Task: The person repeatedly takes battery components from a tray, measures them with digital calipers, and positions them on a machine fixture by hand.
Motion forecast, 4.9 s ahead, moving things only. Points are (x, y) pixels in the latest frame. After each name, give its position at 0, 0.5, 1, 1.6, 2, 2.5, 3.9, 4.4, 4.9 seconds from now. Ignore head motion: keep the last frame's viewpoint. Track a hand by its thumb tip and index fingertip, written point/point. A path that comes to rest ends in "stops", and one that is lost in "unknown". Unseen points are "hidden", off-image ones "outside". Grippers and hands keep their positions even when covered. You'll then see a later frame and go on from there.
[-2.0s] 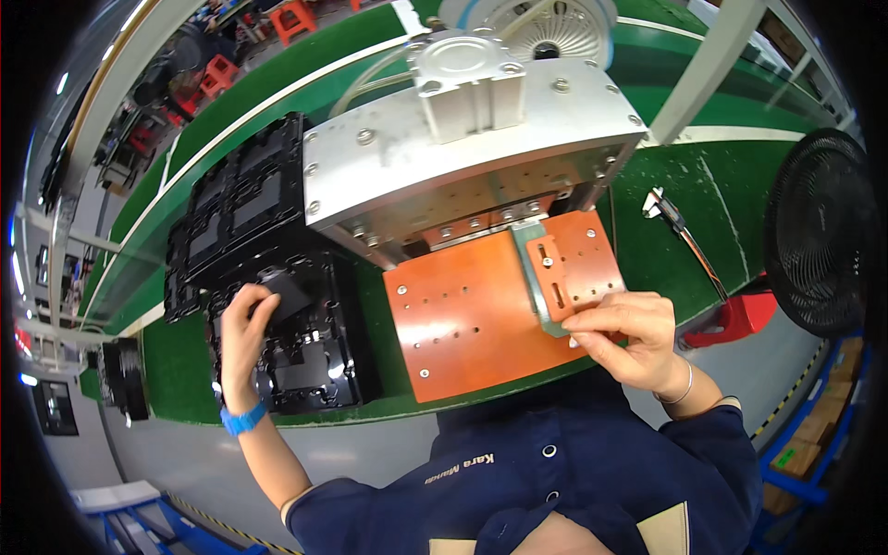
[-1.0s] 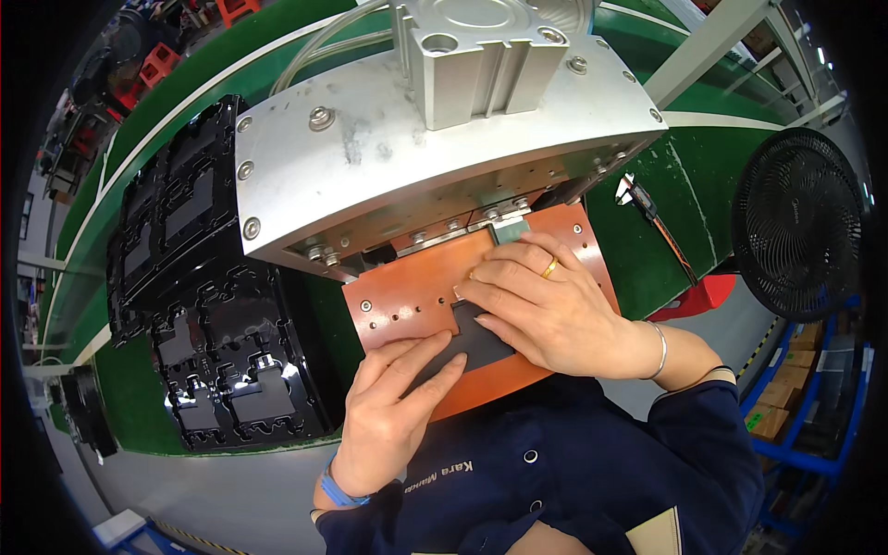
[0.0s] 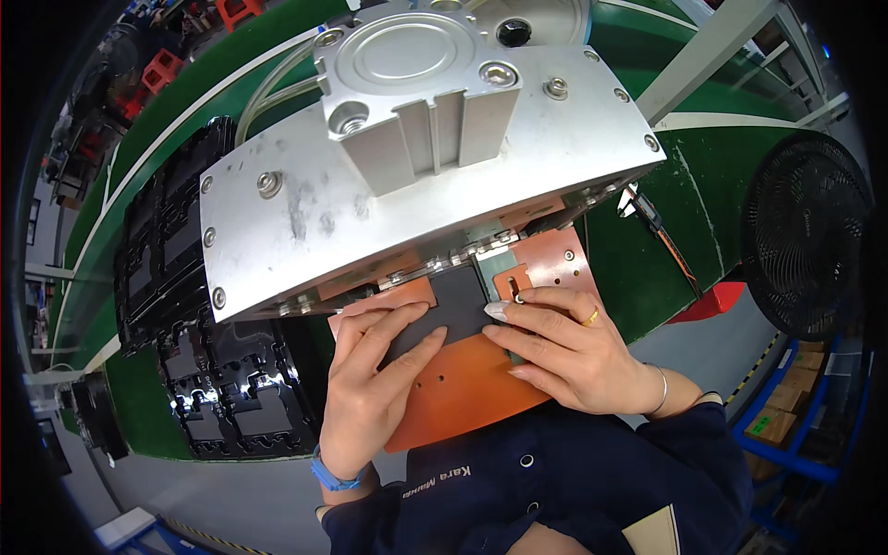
black L-shaped battery: (452, 307) (455, 308) (455, 306) (453, 300) (469, 348) (309, 358) (235, 335) stops
black L-shaped battery: (264, 416) (264, 416) (264, 416) (264, 416) (264, 416) (264, 416) (450, 360) (460, 365) (463, 367)
left hand: (414, 366)/(439, 331) (414, 366)/(439, 330) (418, 365)/(441, 329) (415, 362)/(441, 327) (420, 413)/(456, 385) (276, 373)/(271, 355) (447, 363)/(410, 370) (435, 401)/(450, 378) (432, 408)/(457, 378)
right hand: (518, 370)/(497, 333) (521, 372)/(507, 336) (522, 363)/(518, 328) (513, 367)/(502, 321) (506, 350)/(489, 328) (500, 370)/(479, 332) (523, 353)/(527, 344) (482, 349)/(457, 323) (493, 339)/(480, 316)

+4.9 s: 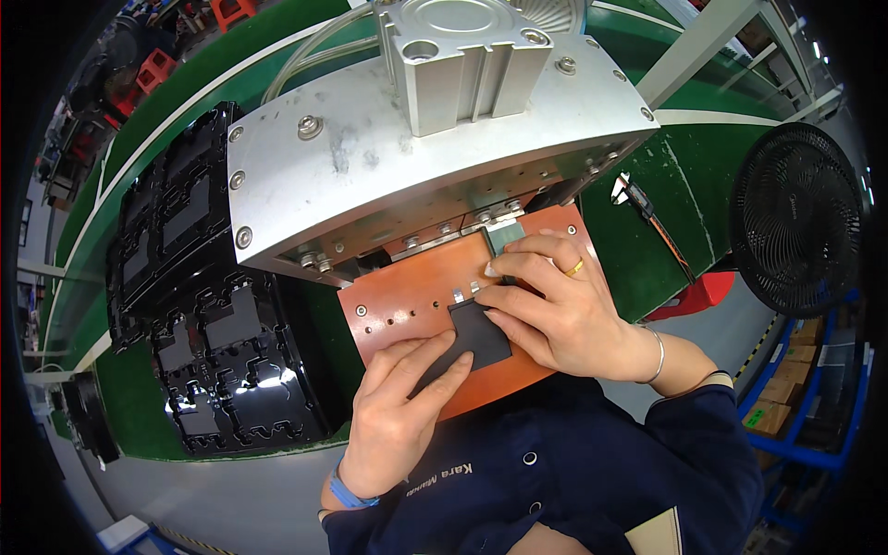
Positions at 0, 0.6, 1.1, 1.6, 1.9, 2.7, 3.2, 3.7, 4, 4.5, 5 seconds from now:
black L-shaped battery: (472, 341) (471, 339) (471, 336) (467, 339) (466, 345) (463, 348) (465, 347) (463, 347) (467, 341) (464, 283) (463, 298)
left hand: (439, 389)/(465, 355) (437, 390)/(464, 357) (436, 389)/(462, 356) (434, 393)/(462, 362) (434, 399)/(463, 368) (440, 401)/(463, 372) (437, 399)/(462, 372) (435, 396)/(459, 374) (431, 391)/(462, 365) (425, 346)/(454, 310) (433, 357)/(455, 324)
right hand: (499, 315)/(487, 290) (499, 304)/(484, 281) (520, 294)/(506, 286) (523, 320)/(516, 313) (518, 341)/(518, 327) (511, 360)/(518, 343) (509, 357)/(518, 334) (505, 339)/(512, 326) (530, 321)/(541, 296) (520, 339)/(518, 306) (523, 345)/(521, 317)

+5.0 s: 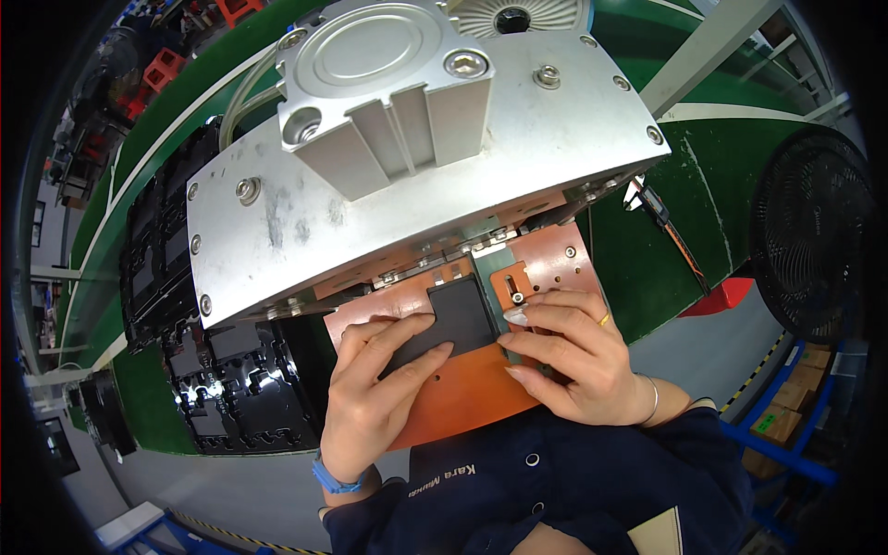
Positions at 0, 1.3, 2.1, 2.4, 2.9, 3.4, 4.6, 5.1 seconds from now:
black L-shaped battery: (452, 321) (456, 323) (452, 300) (454, 309) (457, 336) (458, 339) (453, 301) (452, 301)
left hand: (425, 373)/(445, 343) (426, 373)/(446, 346) (423, 355)/(441, 325) (425, 365)/(443, 336) (432, 385)/(449, 358) (432, 384)/(451, 360) (424, 354)/(441, 324) (431, 348)/(441, 323)
right hand: (515, 367)/(512, 342) (517, 361)/(511, 322) (514, 371)/(507, 336) (525, 340)/(511, 308) (483, 318)/(463, 287) (488, 318)/(470, 289) (518, 375)/(504, 333) (524, 362)/(518, 325)

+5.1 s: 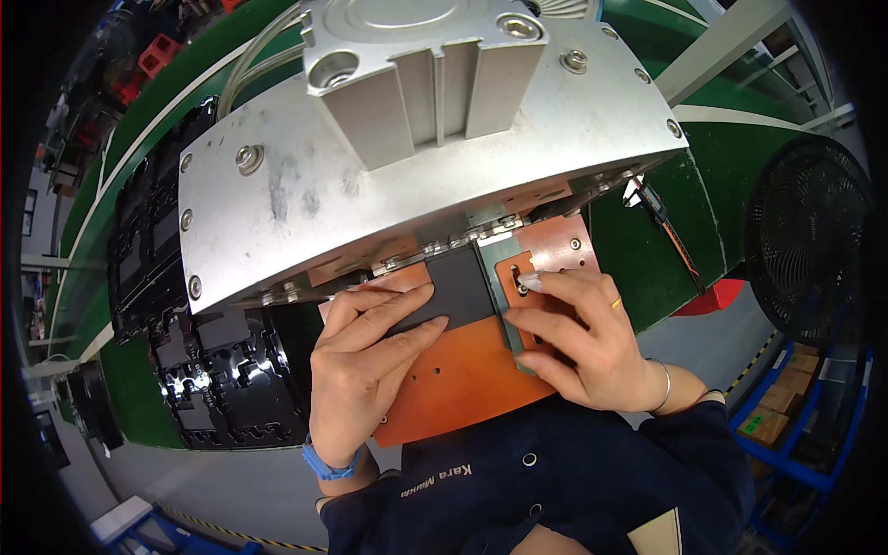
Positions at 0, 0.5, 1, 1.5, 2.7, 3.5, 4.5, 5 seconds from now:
black L-shaped battery: (452, 293) (453, 289) (452, 290) (476, 331) (412, 364) stops
digital calipers: (658, 212) (658, 212) (658, 212) (658, 212) (689, 212) (531, 269) (527, 288) (534, 287)
left hand: (429, 341)/(440, 315) (430, 342)/(441, 315) (425, 342)/(443, 317) (435, 395)/(460, 376) (405, 335)/(386, 333) (414, 345)/(390, 338) stops
right hand: (523, 357)/(520, 318) (505, 372)/(496, 316) (506, 368)/(496, 315) (490, 335)/(475, 314) (694, 253)/(711, 206) (563, 303)/(580, 245) (559, 315)/(575, 264) (563, 317)/(573, 267)

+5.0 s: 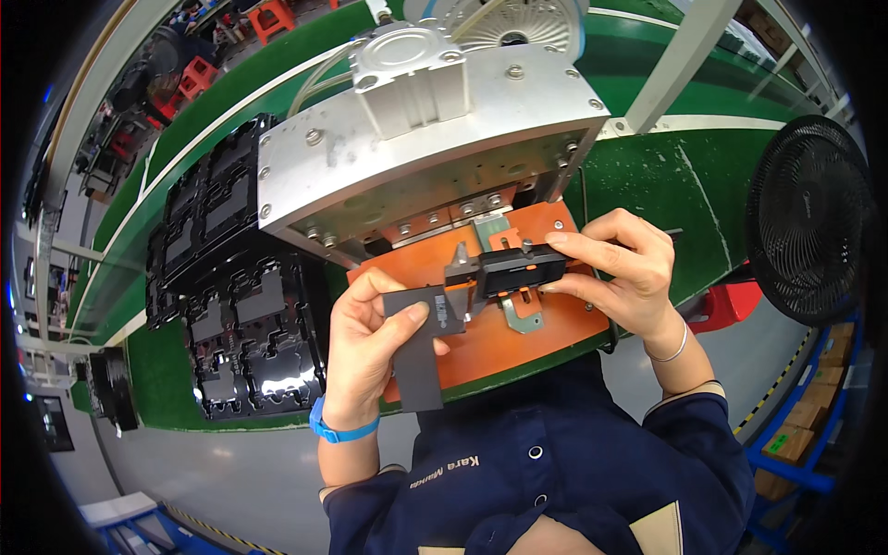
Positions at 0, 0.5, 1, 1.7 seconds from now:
black L-shaped battery: (419, 333) (242, 343) (285, 374) hidden
black L-shaped battery: (219, 384) (219, 384) (219, 384) (308, 343)
digital calipers: (524, 266) (677, 198) (665, 202) (645, 207)
left hand: (417, 305)/(401, 303) (253, 372)/(241, 351) (241, 385)/(233, 367) (326, 334)/(302, 373)
right hand: (549, 288)/(546, 235) (674, 240)/(688, 194) (667, 220)/(677, 201) (649, 215)/(656, 202)

